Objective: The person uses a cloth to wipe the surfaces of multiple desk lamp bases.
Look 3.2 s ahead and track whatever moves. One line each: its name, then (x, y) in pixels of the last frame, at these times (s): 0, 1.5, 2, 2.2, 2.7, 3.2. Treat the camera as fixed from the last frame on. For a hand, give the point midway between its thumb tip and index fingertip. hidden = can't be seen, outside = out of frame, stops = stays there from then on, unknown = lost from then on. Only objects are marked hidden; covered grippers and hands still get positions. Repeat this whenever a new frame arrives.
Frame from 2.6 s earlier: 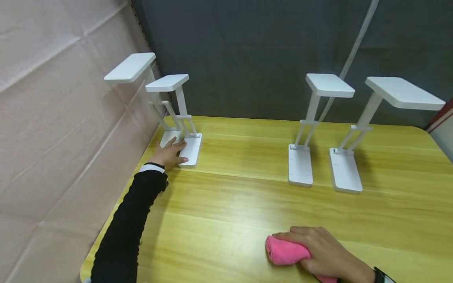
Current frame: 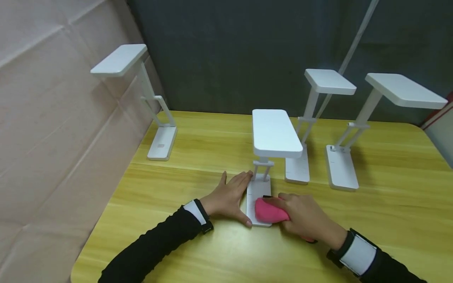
pink cloth: (271, 211) (275, 229) (260, 192) (259, 199) (265, 234) hidden
right hand: (277, 212) (278, 225) (266, 193) (266, 200) (270, 231) unknown

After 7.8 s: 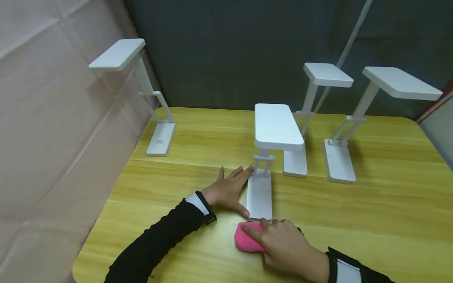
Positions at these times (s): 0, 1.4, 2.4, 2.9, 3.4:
pink cloth: (249, 238) (271, 197) (259, 190) (266, 230) hidden
right hand: (260, 237) (277, 199) (264, 193) (269, 229) unknown

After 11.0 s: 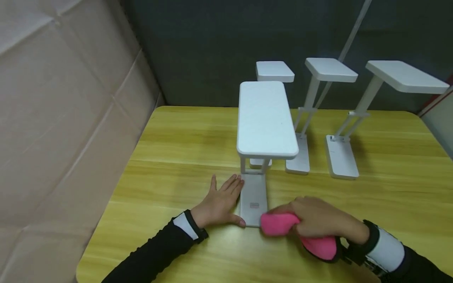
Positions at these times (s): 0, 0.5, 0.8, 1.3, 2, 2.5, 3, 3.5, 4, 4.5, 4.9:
pink cloth: (281, 224) (272, 183) (273, 199) (281, 233) (274, 199) (283, 238) (245, 243) (275, 245) (247, 242) (279, 235) (273, 182)
right hand: (283, 219) (282, 189) (284, 207) (291, 231) (283, 204) (288, 237) (251, 242) (281, 243) (255, 240) (286, 230) (283, 185)

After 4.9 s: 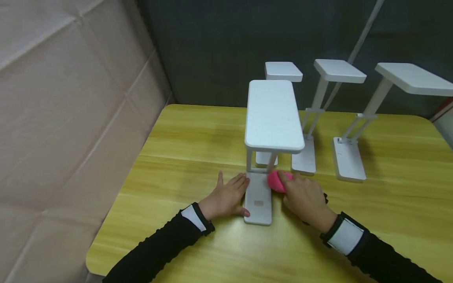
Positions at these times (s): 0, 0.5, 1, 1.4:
pink cloth: (278, 182) (281, 217) (287, 194) (279, 185)
right hand: (288, 185) (289, 217) (297, 197) (291, 193)

